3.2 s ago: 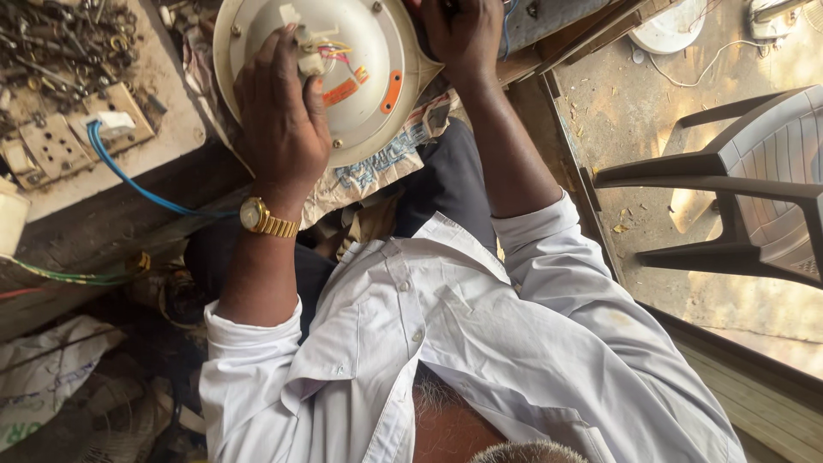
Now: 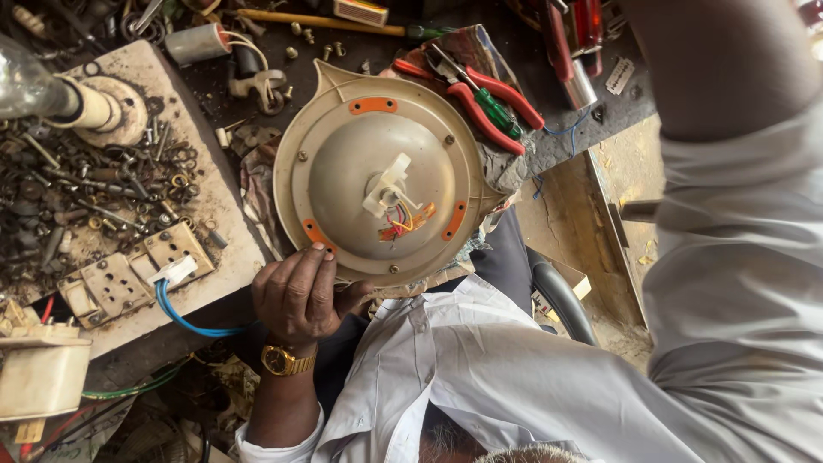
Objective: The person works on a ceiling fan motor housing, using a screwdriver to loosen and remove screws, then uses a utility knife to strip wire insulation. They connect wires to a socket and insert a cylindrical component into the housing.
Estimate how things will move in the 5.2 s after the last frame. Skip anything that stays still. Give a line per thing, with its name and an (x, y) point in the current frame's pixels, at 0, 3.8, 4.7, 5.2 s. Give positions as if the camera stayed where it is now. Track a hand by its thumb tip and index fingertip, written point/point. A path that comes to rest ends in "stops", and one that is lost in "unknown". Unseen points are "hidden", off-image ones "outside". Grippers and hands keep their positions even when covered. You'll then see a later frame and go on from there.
worn reddish sandpaper piece: (473, 59) hidden (418, 76) (435, 132)
left hand: (370, 281)/(329, 252) (360, 288)/(314, 257) (361, 285)/(315, 256) (353, 286)/(309, 255)

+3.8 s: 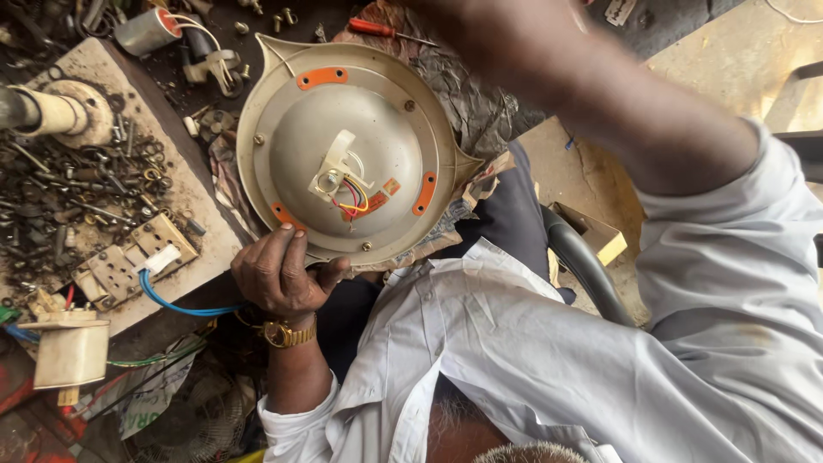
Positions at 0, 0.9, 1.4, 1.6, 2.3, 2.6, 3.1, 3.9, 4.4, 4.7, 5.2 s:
flat metal knife blade: hidden hidden (426, 39) (426, 39) (526, 12) (562, 2) (628, 198) (675, 180) (550, 230) (486, 256) (482, 265)
worn reddish sandpaper piece: hidden (381, 29) (406, 92) (397, 94) hidden hidden hidden hidden hidden hidden hidden
red and yellow fan lead wires: (352, 199) (352, 199) (352, 199) (352, 199) (352, 199) (352, 199) (360, 181) (367, 187) (363, 193) (364, 186) hidden
left hand: (347, 260)/(299, 232) (347, 258)/(299, 231) (339, 259)/(293, 231) (338, 254)/(293, 228) (349, 223)/(307, 200) (368, 215)/(333, 192) (396, 158)/(368, 156) (387, 170)/(374, 171) (382, 179)/(362, 176) (395, 159)/(364, 174) (359, 167)/(343, 165)

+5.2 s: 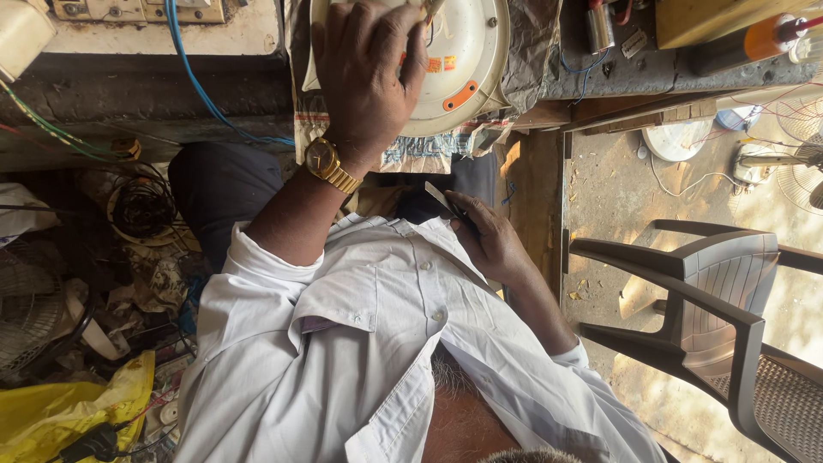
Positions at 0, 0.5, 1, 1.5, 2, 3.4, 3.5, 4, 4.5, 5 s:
flat metal knife blade: (447, 205) (454, 200) (498, 104) (465, 62) (457, 58) (509, 58) (524, 60) (463, 93) (466, 116) (452, 100)
left hand: (420, 31)/(415, 13) (443, 65)/(447, 46) (438, 62)/(440, 39) (440, 61)/(444, 48) (441, 63)/(449, 45) (447, 72)/(448, 37) (446, 73)/(448, 42) (449, 90)/(461, 74) (451, 92)/(459, 77) (450, 100)/(456, 77)
right hand: (453, 223)/(451, 193) (457, 216)/(455, 198) (488, 117)/(483, 101) (474, 63)/(475, 46) (469, 60)/(472, 45) (507, 66)/(505, 54) (514, 68)/(514, 55) (449, 109)/(477, 80) (449, 110)/(483, 96) (452, 104)/(472, 84)

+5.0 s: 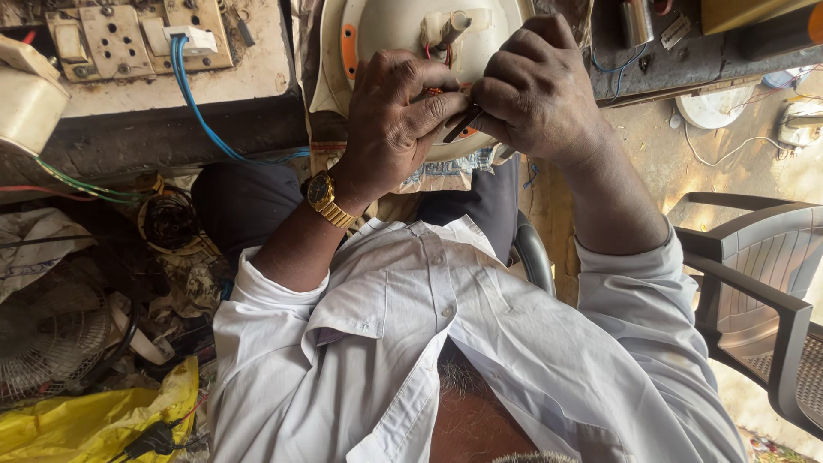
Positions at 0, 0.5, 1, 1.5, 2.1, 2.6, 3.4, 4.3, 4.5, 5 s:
flat metal knife blade: (465, 121) (489, 120) (493, 136) (488, 92) (481, 106) (476, 116) (491, 143) (494, 198) (486, 205) (464, 180)
red and yellow fan lead wires: (438, 59) (439, 59) (437, 57) (441, 46) (441, 53) (438, 52) (439, 54) (428, 64) (424, 64) (412, 68)
left hand: (463, 120)/(469, 99) (457, 116)/(469, 100) (460, 118)/(469, 102) (468, 113)/(472, 96) (464, 108)/(473, 96) (462, 106)/(476, 89) (462, 116)/(471, 100) (410, 106)/(392, 70) (406, 91)/(399, 79) (399, 99)/(398, 95)
right hand: (467, 120)/(487, 99) (469, 127)/(508, 93) (457, 140)/(502, 120) (471, 124)/(463, 109) (526, 109)/(507, 130) (485, 97)/(511, 92) (493, 112)/(536, 117) (477, 213)/(492, 188) (474, 218)/(485, 193) (464, 201)/(459, 163)

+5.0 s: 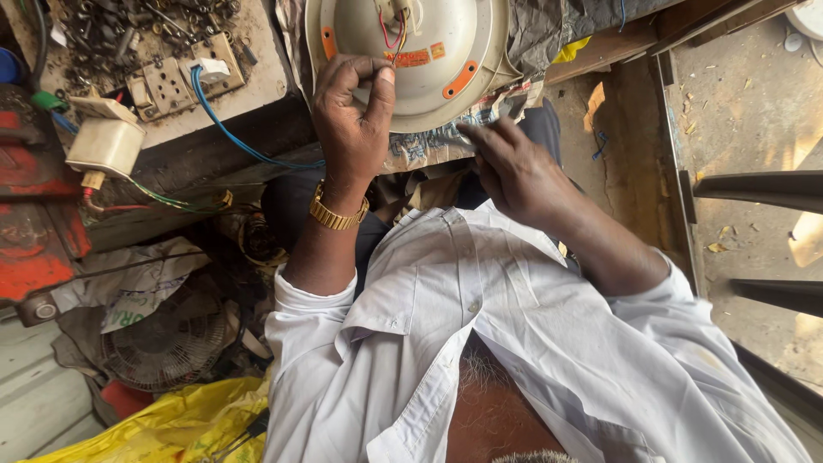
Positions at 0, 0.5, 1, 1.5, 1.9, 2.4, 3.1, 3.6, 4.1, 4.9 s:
flat metal knife blade: (473, 139) (405, 63) (400, 63) (415, 89) (411, 65) (385, 68) (388, 74) (388, 80) (386, 72) (382, 60)
left hand: (389, 71)/(389, 69) (399, 71)/(398, 68) (397, 84)/(409, 72) (398, 87)/(408, 81) (401, 87)/(404, 73) (396, 93)/(399, 73) (390, 93)/(402, 72) (389, 96)/(401, 74) (392, 97)/(395, 71) (391, 100)/(387, 66)
right hand: (479, 161)/(464, 122) (421, 84)/(417, 61) (426, 88)/(417, 63) (431, 108)/(423, 89) (435, 84)/(429, 65) (417, 102)/(403, 63) (419, 117)/(404, 77) (417, 127)/(406, 88) (433, 101)/(424, 76) (408, 96)/(399, 66)

